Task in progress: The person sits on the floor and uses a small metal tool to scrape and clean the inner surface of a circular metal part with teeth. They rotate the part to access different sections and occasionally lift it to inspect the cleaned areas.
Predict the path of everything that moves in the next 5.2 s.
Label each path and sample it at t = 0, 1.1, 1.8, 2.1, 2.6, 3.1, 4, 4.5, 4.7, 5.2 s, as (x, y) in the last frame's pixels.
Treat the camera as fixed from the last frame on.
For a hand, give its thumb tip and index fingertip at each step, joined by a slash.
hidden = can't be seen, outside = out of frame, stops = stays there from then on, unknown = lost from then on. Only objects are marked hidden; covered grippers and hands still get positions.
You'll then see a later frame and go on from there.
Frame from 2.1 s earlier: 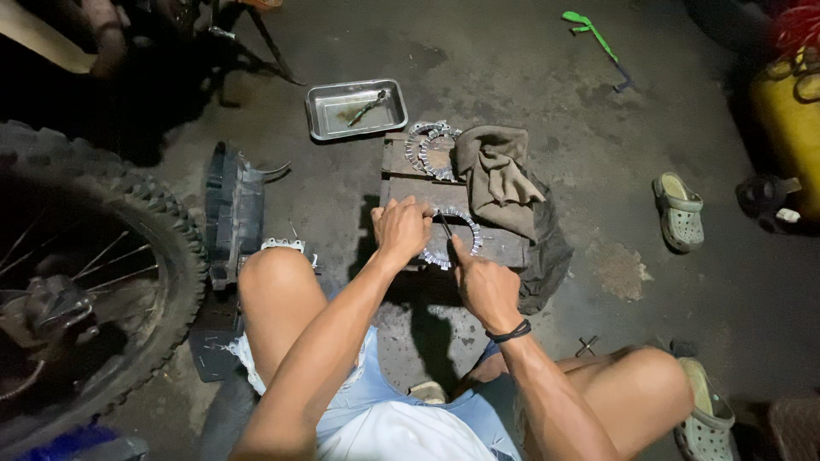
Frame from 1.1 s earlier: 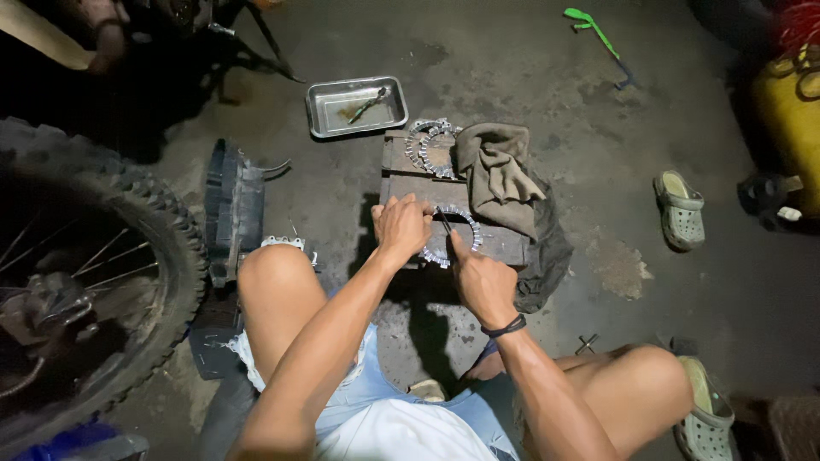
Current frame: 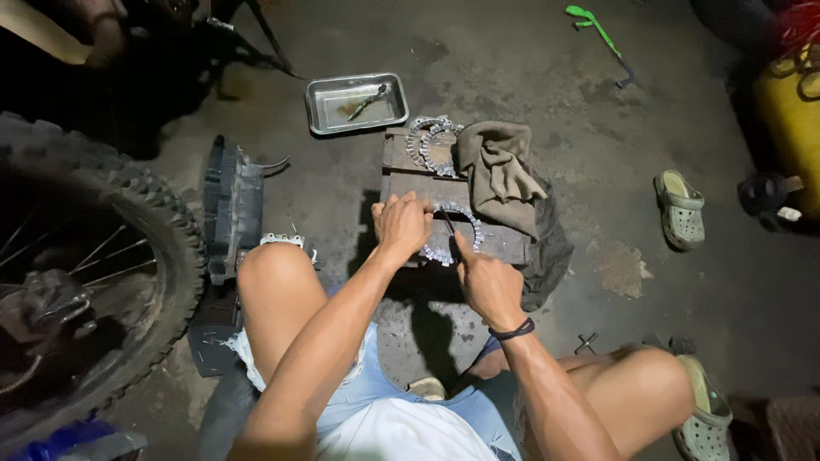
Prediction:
thin metal scraper blade: (480, 282) (479, 275) (479, 278) (481, 280) (498, 274) (490, 283) (480, 282) stops
right hand: (464, 268)/(456, 237) (464, 261)/(455, 232) (462, 268)/(453, 236) (465, 268)/(456, 238) (488, 268)/(486, 234) (478, 275)/(474, 240) (463, 273)/(459, 238) stops

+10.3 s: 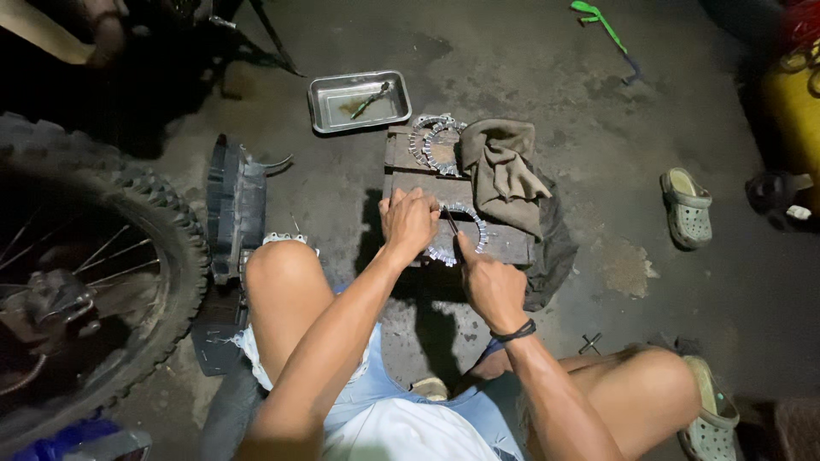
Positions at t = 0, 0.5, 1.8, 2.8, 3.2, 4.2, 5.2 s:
thin metal scraper blade: (483, 282) (483, 282) (480, 275) (507, 288) (497, 289) (479, 285) (483, 291)
right hand: (472, 268)/(460, 235) (467, 270)/(459, 237) (465, 264)/(457, 231) (502, 257)/(498, 223) (485, 258)/(481, 227) (459, 255)/(453, 223) (462, 258)/(458, 225)

